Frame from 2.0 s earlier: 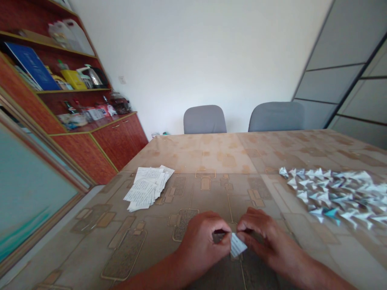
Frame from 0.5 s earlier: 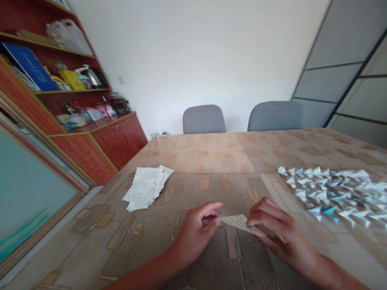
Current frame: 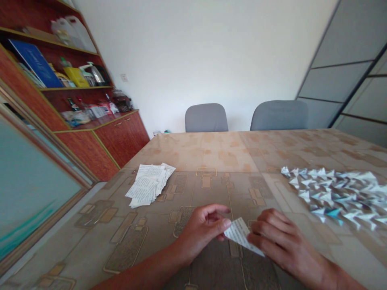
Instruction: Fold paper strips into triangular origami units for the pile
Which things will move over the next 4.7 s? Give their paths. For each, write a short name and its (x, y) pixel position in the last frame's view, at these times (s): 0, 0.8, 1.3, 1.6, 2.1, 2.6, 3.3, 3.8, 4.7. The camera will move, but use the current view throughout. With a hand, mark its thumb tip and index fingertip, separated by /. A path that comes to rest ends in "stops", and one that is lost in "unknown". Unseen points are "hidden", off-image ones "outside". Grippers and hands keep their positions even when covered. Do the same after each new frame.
small printed paper square: (241, 234) (239, 226) (238, 223) (241, 234) (242, 230) (243, 229) (242, 236) (239, 234) (235, 229)
left hand: (231, 220)/(231, 214) (229, 225)/(229, 210) (228, 220)/(227, 205) (231, 228)/(230, 208) (231, 231)/(232, 215) (230, 226)/(233, 233) (231, 232)/(232, 236) (238, 252)/(231, 252) (228, 240)/(224, 242)
right hand: (254, 238)/(250, 245) (248, 223)/(249, 235) (249, 222)/(258, 243) (254, 225)/(242, 221) (242, 227)/(249, 239) (246, 221)/(253, 234) (254, 229)/(247, 236) (251, 238)/(253, 247) (240, 224)/(245, 230)

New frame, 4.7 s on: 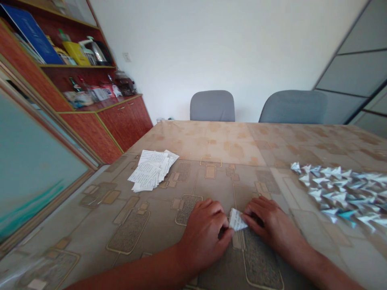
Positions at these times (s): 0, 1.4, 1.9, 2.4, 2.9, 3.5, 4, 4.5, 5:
small printed paper square: (238, 221) (237, 221) (235, 223) (236, 221) (236, 222) (238, 221) (239, 218) (243, 226) (246, 230)
left hand: (230, 230)/(226, 232) (253, 289)/(237, 237) (234, 275)/(227, 243) outside/(235, 237) outside/(234, 236) (242, 270)/(234, 238) (236, 227)/(231, 230) (234, 224)/(239, 222) (230, 223)/(237, 230)
right hand: (244, 217)/(248, 223) (242, 216)/(249, 223) (241, 217)/(249, 222) (242, 218)/(249, 223) (248, 215)/(243, 203) (249, 220)/(242, 223) (244, 223)/(241, 226) (249, 219)/(248, 228) (255, 218)/(257, 229)

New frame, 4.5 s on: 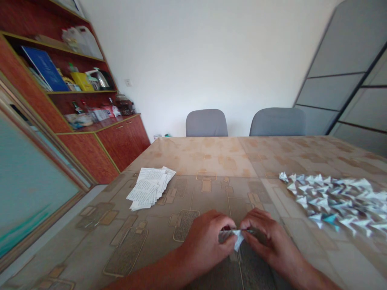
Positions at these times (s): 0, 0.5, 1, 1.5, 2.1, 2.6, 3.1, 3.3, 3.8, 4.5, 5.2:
small printed paper square: (238, 238) (241, 241) (246, 239) (245, 246) (237, 225) (244, 246) (236, 226) (242, 240) (249, 234) (245, 241) (247, 240)
left hand: (230, 236)/(235, 235) (226, 236)/(233, 243) (238, 236)/(239, 233) (236, 238)/(236, 247) (226, 218)/(220, 224) (235, 237)/(234, 245) (225, 221)/(224, 230) (232, 230)/(235, 238) (216, 223)/(220, 228) (240, 246)/(244, 232) (240, 236)/(242, 233)
right hand: (243, 230)/(243, 239) (248, 228)/(250, 239) (255, 226)/(257, 235) (248, 235)/(253, 243) (267, 212)/(262, 214) (245, 235)/(246, 241) (260, 213)/(260, 219) (246, 227)/(250, 234) (250, 221)/(258, 236) (246, 226)/(253, 241) (245, 226)/(253, 242)

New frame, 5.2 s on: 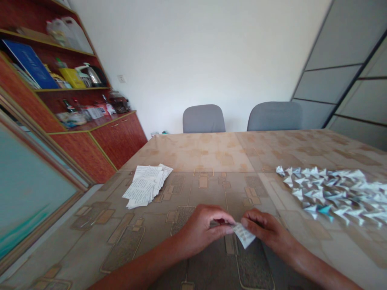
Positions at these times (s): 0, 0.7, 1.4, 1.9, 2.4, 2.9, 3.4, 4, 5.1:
small printed paper square: (243, 234) (240, 224) (237, 227) (235, 235) (236, 234) (233, 231) (233, 228) stops
left hand: (236, 230)/(239, 227) (232, 226)/(233, 222) (237, 230)/(232, 210) (229, 229)/(226, 233) (233, 243)/(227, 242) (228, 231)/(228, 221) (242, 282)/(237, 239) (239, 278)/(235, 235) (238, 277)/(235, 233)
right hand: (241, 220)/(250, 235) (246, 230)/(240, 214) (243, 221)/(244, 228) (246, 239)/(243, 246) (248, 252)/(245, 251) (241, 227)/(244, 235) (241, 229)/(243, 232) (240, 224)/(244, 232) (244, 224)/(246, 229)

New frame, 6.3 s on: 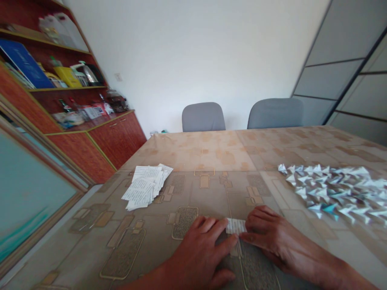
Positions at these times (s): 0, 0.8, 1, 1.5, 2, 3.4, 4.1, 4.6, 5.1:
small printed paper square: (236, 226) (239, 230) (239, 231) (236, 219) (236, 223) (240, 231) (241, 234) (240, 224) (237, 227)
left hand: (238, 282)/(239, 239) (223, 244)/(227, 229) (231, 239)/(230, 217) (231, 228)/(232, 228) (229, 228)/(226, 238) (227, 228)/(231, 217) (233, 234)/(234, 230) (232, 230)/(229, 235) (231, 235)/(225, 238)
right hand: (251, 241)/(246, 250) (245, 230)/(239, 221) (246, 230)/(242, 226) (246, 223)/(246, 222) (239, 229)/(237, 230) (251, 235)/(245, 242) (253, 237)/(245, 241) (245, 227)/(239, 201) (246, 231)/(238, 200)

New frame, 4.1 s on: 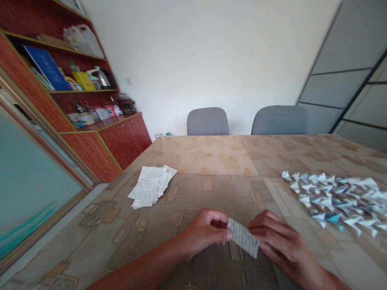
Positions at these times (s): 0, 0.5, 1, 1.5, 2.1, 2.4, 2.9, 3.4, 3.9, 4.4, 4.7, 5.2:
small printed paper square: (243, 238) (242, 227) (239, 231) (235, 225) (239, 224) (238, 229) (239, 230) (241, 232) (245, 249) (239, 240) stops
left hand: (235, 237)/(236, 234) (234, 234)/(231, 238) (233, 238)/(227, 241) (234, 237)/(226, 239) (233, 230)/(234, 225) (233, 230)/(232, 226) (237, 229)/(232, 227) (235, 232)/(234, 237) (238, 260)/(234, 254) (233, 251)/(231, 253) (232, 251)/(231, 251) (238, 271)/(236, 241)
right hand: (255, 241)/(247, 244) (247, 231)/(242, 204) (248, 235)/(241, 204) (246, 230)/(241, 205) (251, 232)/(245, 210) (252, 236)/(242, 213) (252, 237)/(241, 217) (256, 245)/(236, 234) (252, 244)/(251, 254) (244, 238)/(252, 247) (242, 235)/(248, 243) (241, 232)/(247, 239)

